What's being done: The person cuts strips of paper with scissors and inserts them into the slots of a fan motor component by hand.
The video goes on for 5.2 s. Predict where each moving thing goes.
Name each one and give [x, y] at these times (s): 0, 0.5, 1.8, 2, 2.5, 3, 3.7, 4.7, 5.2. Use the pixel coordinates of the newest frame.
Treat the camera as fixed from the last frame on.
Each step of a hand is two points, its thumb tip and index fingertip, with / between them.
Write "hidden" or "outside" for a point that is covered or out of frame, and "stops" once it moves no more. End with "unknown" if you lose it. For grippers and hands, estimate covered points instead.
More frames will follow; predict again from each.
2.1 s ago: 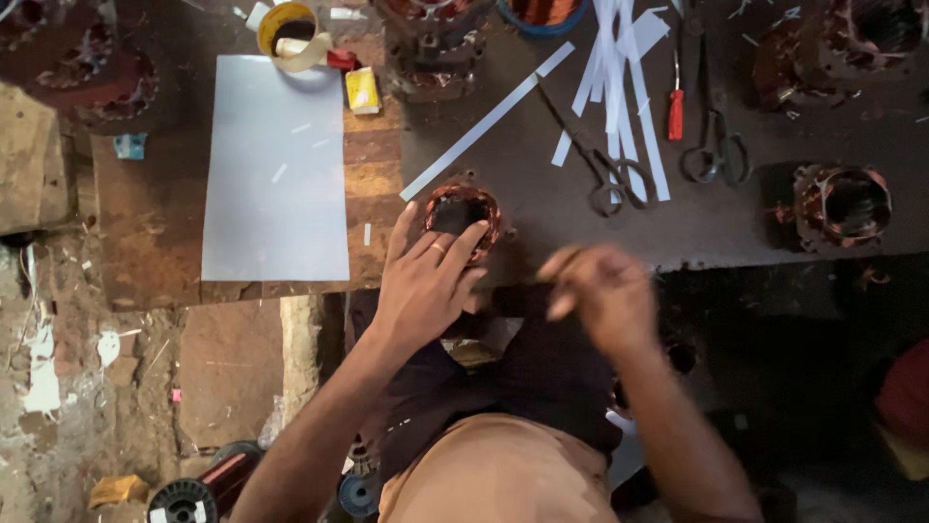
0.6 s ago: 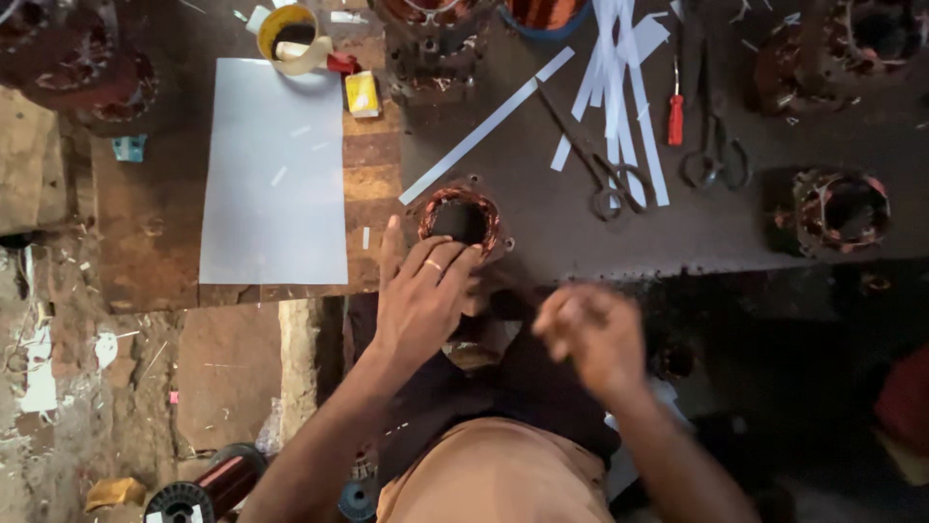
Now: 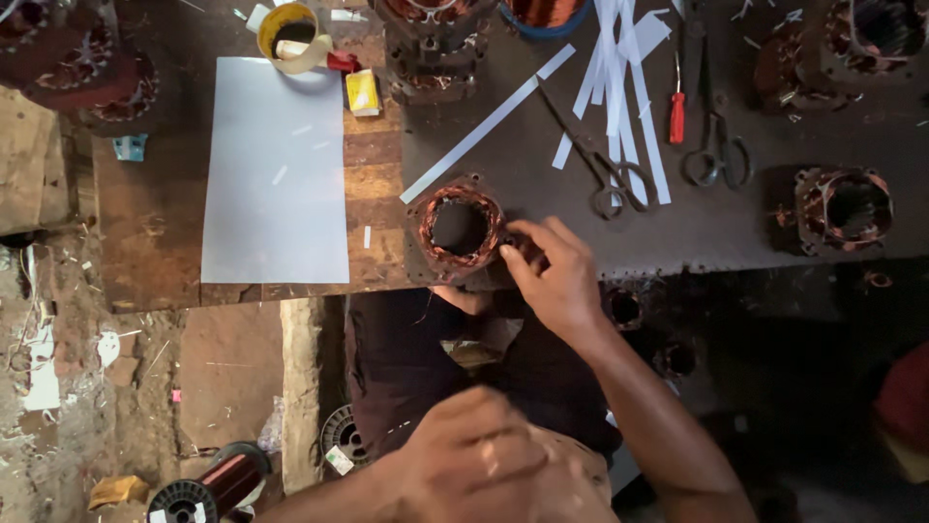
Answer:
fan motor stator with copper windings: [459, 228] [455, 226] [464, 235] [460, 232] [463, 232] [461, 235] [460, 237] [467, 239] [463, 247]
left hand: [542, 452]/[551, 422] [465, 263]/[459, 246] [477, 273]/[476, 258] [487, 274]/[478, 249] [502, 292]/[497, 261] [484, 280]/[477, 263] [496, 297]/[503, 288] [495, 203]/[494, 178] [503, 183]/[511, 162]
right hand: [507, 250]/[512, 229] [570, 227]/[562, 218] [582, 251]/[576, 267] [510, 327]/[503, 325] [506, 270]/[488, 266] [551, 276]/[536, 281] [558, 270]/[544, 241] [601, 196]/[595, 183] [487, 237]/[484, 202]

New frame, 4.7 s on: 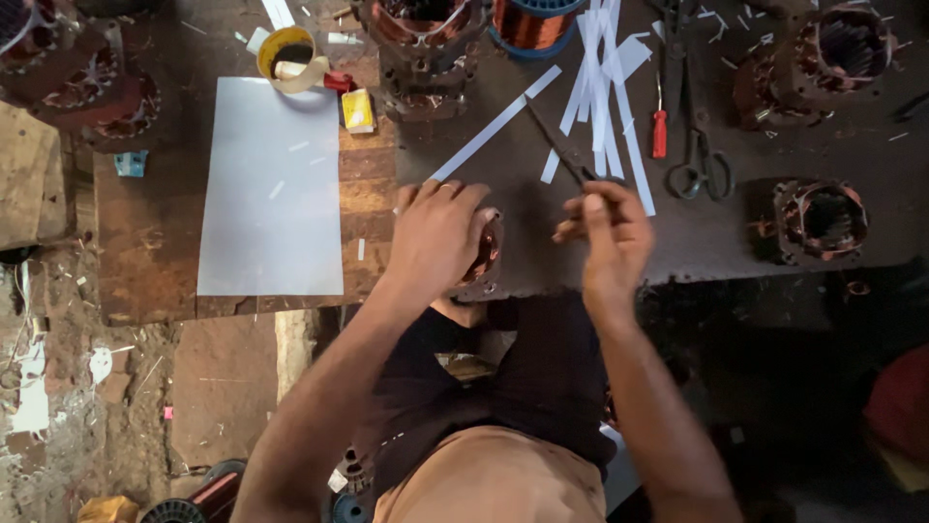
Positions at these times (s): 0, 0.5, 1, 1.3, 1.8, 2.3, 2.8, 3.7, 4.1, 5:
fan motor stator with copper windings: [459, 247] [455, 256] [455, 256] [459, 257] [453, 257] [448, 250] [442, 238] [449, 236] [446, 242] [456, 249]
left hand: [484, 213]/[483, 189] [491, 193]/[498, 173] [485, 231]/[486, 220] [472, 208]/[473, 196] [497, 257]/[500, 247] [498, 291]/[476, 233] [466, 295]/[458, 243] [468, 288]/[477, 254] [497, 322]/[495, 309] [503, 232]/[512, 222]
right hand: [586, 204]/[580, 192] [478, 246]/[474, 213] [518, 258]/[520, 241] [511, 234]/[516, 222] [495, 262]/[490, 235] [518, 232]/[510, 231] [560, 264]/[553, 266] [536, 352]/[525, 351] [547, 285]/[539, 271] [539, 255]/[544, 226]

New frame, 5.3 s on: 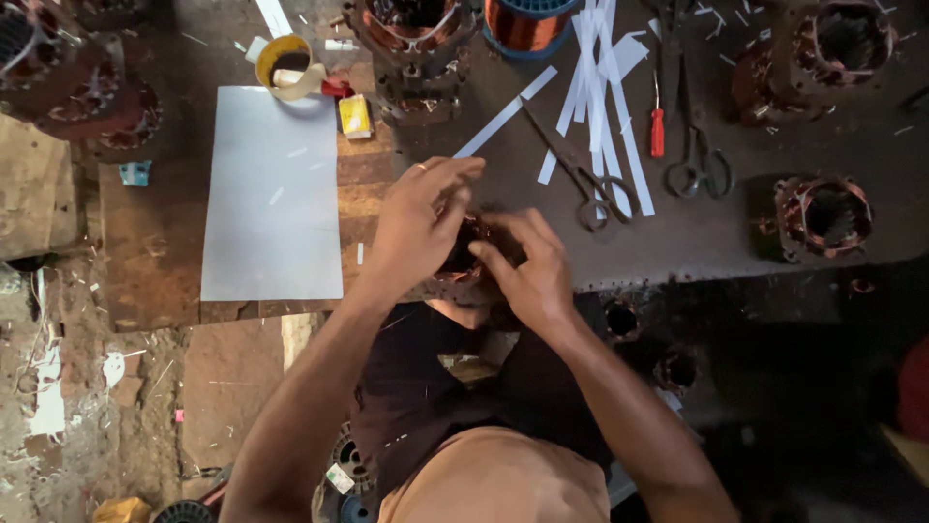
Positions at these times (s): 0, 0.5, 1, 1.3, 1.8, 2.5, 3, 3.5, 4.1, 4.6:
left hand: [461, 199]/[478, 166] [491, 212]/[499, 207] [467, 214]/[475, 184] [483, 217]/[488, 215] [476, 238]/[467, 224] [472, 169]/[474, 155] [475, 284]/[470, 262] [475, 270]/[467, 255] [467, 277]/[460, 263] [474, 275]/[470, 254]
right hand: [479, 247]/[492, 218] [551, 198]/[552, 180] [494, 233]/[499, 232] [530, 235]/[523, 234] [511, 237]/[505, 233] [535, 244]/[528, 233] [512, 242]/[505, 241] [525, 237]/[519, 238] [503, 296]/[499, 303] [527, 321]/[521, 318]

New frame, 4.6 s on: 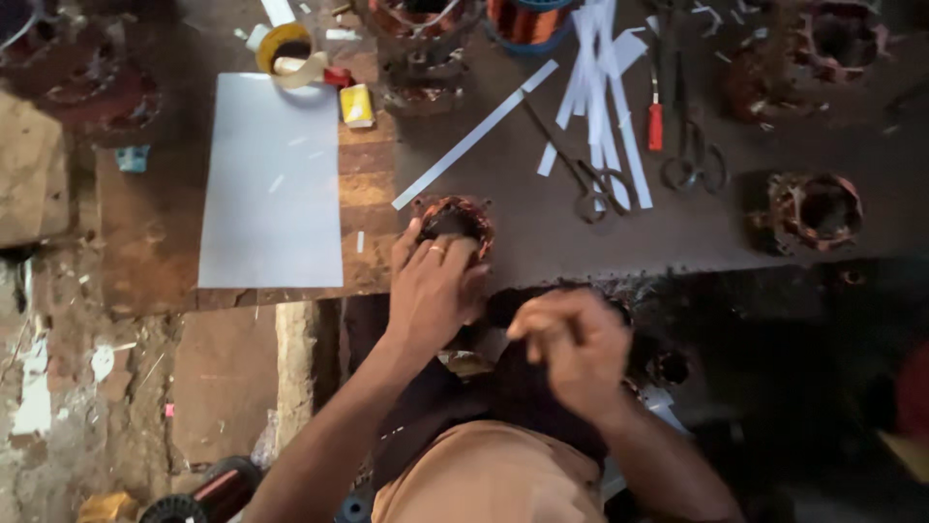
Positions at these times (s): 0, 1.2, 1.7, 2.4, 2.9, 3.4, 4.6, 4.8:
left hand: [482, 269]/[478, 248] [482, 269]/[483, 246] [506, 373]/[508, 354] [470, 300]/[490, 234] [465, 287]/[475, 234] [490, 299]/[494, 289] [528, 381]/[548, 369] [512, 419]/[503, 416]
right hand: [535, 316]/[530, 313] [562, 277]/[544, 279] [512, 248]/[509, 233] [562, 225]/[555, 230] [585, 279]/[583, 297] [514, 306]/[499, 275] [520, 266]/[520, 245] [508, 256]/[510, 247]

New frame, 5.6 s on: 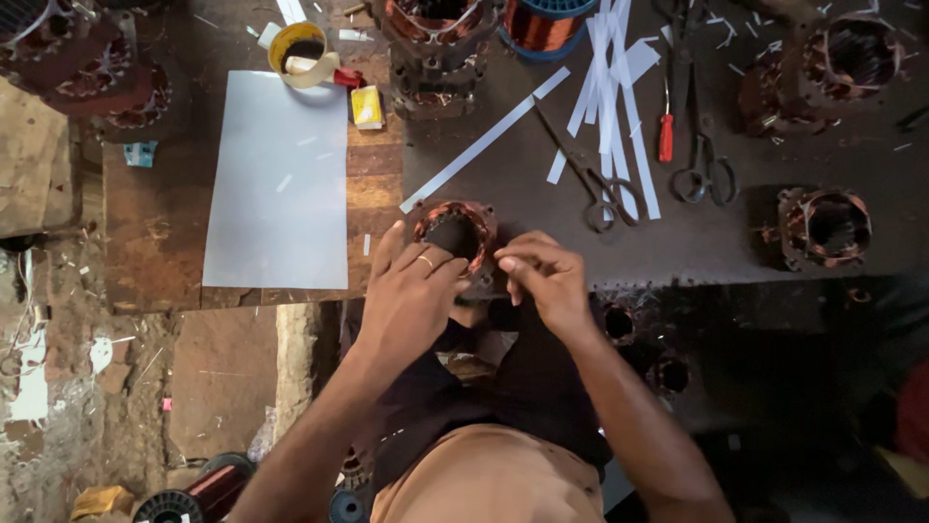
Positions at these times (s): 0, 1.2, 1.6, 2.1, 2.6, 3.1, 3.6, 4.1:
left hand: [460, 282]/[463, 258] [486, 283]/[495, 268] [498, 503]/[492, 482] [497, 237]/[487, 210] [459, 190]/[454, 183] [479, 258]/[464, 206] [493, 284]/[485, 206] [467, 290]/[473, 218]
right hand: [508, 261]/[500, 258] [562, 307]/[550, 300] [514, 228]/[513, 222] [563, 205]/[557, 203] [501, 246]/[506, 229] [497, 244]/[504, 225] [522, 247]/[516, 214] [497, 264]/[495, 238]

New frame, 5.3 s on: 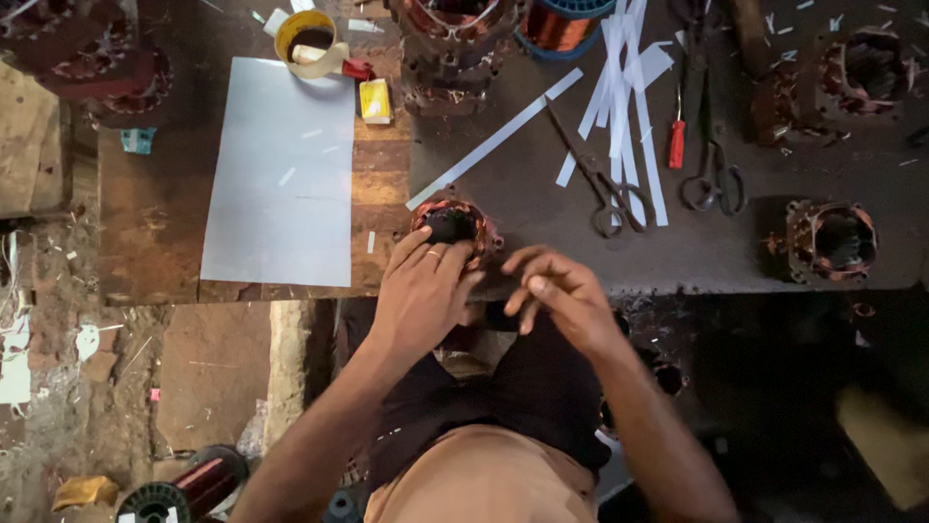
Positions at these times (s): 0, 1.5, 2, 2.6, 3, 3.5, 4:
left hand: [477, 275]/[469, 241] [484, 268]/[490, 261] [476, 271]/[482, 264] [473, 279]/[482, 271] [475, 288]/[480, 283] [479, 303]/[479, 291] [480, 307]/[483, 295]
right hand: [535, 280]/[526, 285] [673, 273]/[664, 285] [505, 279]/[510, 269] [493, 290]/[498, 280] [507, 291]/[514, 281] [495, 325]/[497, 316] [518, 326]/[520, 318]

